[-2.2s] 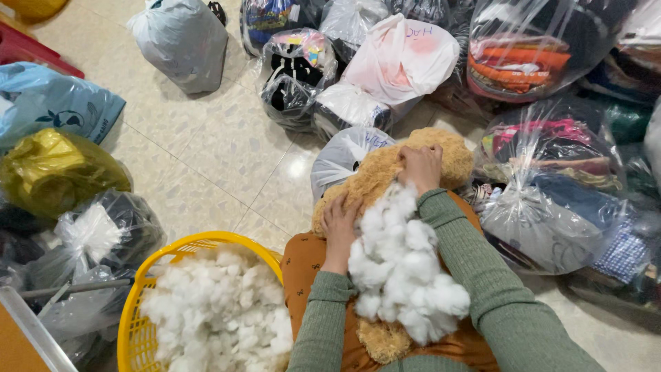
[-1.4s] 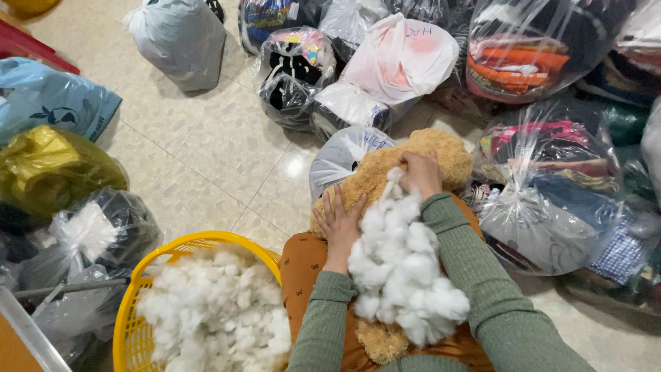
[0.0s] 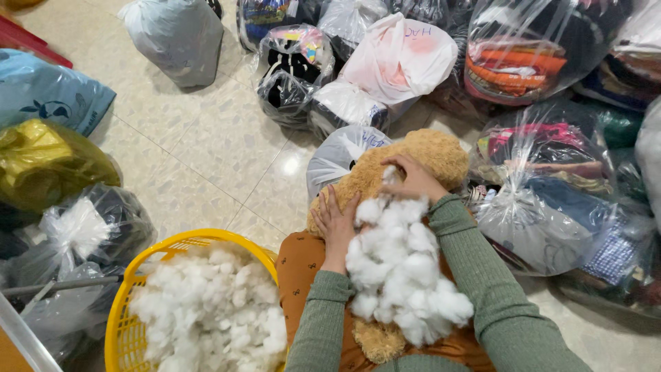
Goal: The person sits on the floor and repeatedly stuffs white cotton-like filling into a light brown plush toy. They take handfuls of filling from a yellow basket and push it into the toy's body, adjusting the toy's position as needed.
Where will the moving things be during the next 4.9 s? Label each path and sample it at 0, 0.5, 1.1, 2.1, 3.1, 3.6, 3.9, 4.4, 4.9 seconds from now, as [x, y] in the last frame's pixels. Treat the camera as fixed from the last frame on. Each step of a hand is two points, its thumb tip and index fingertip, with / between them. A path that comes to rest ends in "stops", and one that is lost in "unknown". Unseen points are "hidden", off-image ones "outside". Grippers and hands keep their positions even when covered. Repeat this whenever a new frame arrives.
left hand: [373, 225]/[358, 193] [374, 218]/[363, 195] [371, 218]/[358, 193] [373, 220]/[361, 196] [366, 217]/[356, 196] [379, 227]/[376, 208] [388, 231]/[387, 211] [387, 230]/[383, 219] [389, 230]/[376, 220]
right hand: [383, 189]/[385, 164] [398, 167]/[397, 161] [390, 191]/[388, 177] [397, 161]/[397, 161] [388, 219]/[372, 179] [393, 181]/[398, 178] [389, 195]/[389, 184] [385, 195]/[387, 190] [390, 194]/[388, 182]

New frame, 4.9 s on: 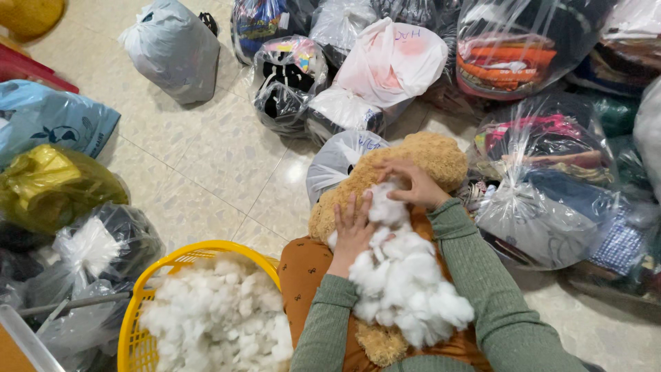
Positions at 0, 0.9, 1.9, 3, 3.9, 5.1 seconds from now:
left hand: [389, 232]/[375, 223] [356, 221]/[342, 216] [371, 224]/[364, 209] [365, 221]/[361, 211] stops
right hand: [387, 196]/[384, 185] [398, 178]/[401, 163] [394, 171]/[392, 162] [386, 199]/[377, 161] [390, 176]/[384, 167] [391, 173]/[388, 172]

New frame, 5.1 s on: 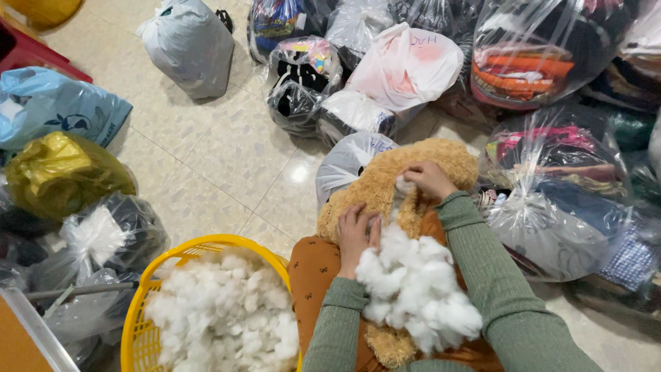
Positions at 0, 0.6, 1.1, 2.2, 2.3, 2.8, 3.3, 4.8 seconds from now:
right hand: [403, 176]/[400, 174] [407, 178]/[410, 156] [400, 155]/[399, 148] [396, 171]/[384, 146] [399, 172]/[386, 147] [407, 171]/[420, 145] [387, 178]/[375, 154] [417, 171]/[423, 161]

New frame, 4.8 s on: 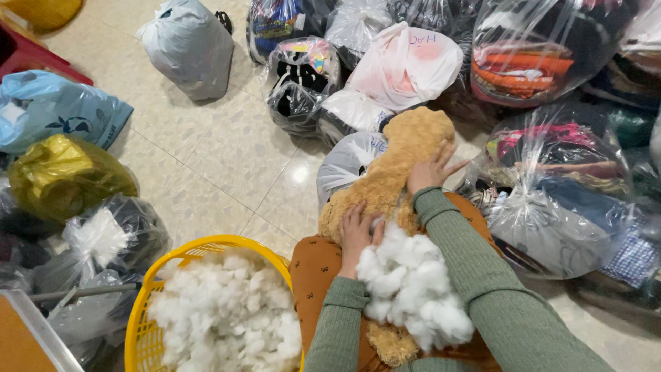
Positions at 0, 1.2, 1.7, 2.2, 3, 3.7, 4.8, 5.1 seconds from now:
left hand: [382, 225]/[378, 215] [383, 224]/[378, 214] [382, 225]/[378, 217] [384, 225]/[380, 216] [355, 211]/[361, 206] [365, 217]/[361, 203] [384, 222]/[367, 196] [383, 223]/[368, 198]
right hand: [417, 171]/[424, 161] [411, 177]/[446, 155] [408, 178]/[407, 148] [407, 185]/[422, 156] [393, 238]/[367, 214] [399, 193]/[397, 188] [404, 202]/[402, 194] [408, 182]/[405, 167]

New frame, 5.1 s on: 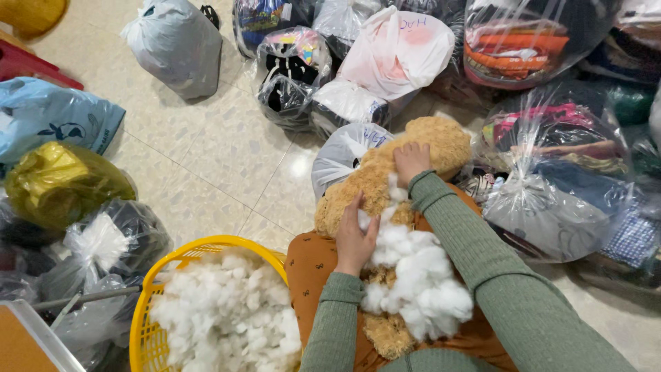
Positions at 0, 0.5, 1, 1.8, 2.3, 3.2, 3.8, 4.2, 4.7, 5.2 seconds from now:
bunch of white cotton filling: [415, 275] [415, 275] [415, 275] [418, 277] [421, 284] [422, 290] [423, 290] [422, 292] [420, 287] [413, 287]
left hand: [377, 217]/[360, 192] [376, 216]/[360, 194] [367, 209]/[355, 191] [355, 206]/[348, 188] [398, 228]/[361, 188] [374, 216]/[359, 205] [381, 216]/[370, 195] [377, 214]/[372, 201] stops
right hand: [403, 172]/[399, 157] [393, 147]/[392, 141] [381, 186]/[377, 175] [388, 235]/[384, 215] [391, 207]/[382, 195] [382, 232]/[370, 203] [382, 207]/[380, 188] [379, 208]/[387, 198] [405, 169]/[406, 170] [399, 149]/[398, 147]

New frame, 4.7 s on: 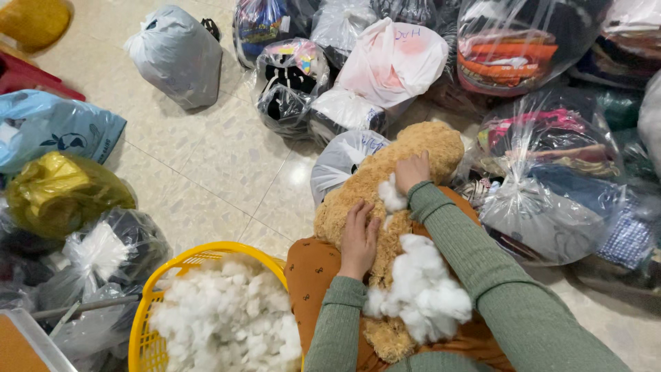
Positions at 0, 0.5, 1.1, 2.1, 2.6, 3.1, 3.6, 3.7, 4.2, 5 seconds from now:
left hand: [375, 217]/[371, 204] [375, 220]/[371, 207] [377, 219]/[371, 206] [380, 224]/[373, 208] [380, 226]/[374, 208] [381, 226]/[376, 209] [382, 226]/[376, 211] [382, 226]/[376, 210] [381, 225]/[377, 212] [424, 272]/[427, 268]
right hand: [403, 175]/[404, 176] [397, 156]/[395, 153] [384, 178]/[389, 175] [390, 197]/[384, 157] [403, 154]/[402, 154] [401, 171]/[405, 148] [412, 165]/[413, 160] [411, 162]/[411, 160] [399, 172]/[406, 166] [400, 163]/[402, 156]

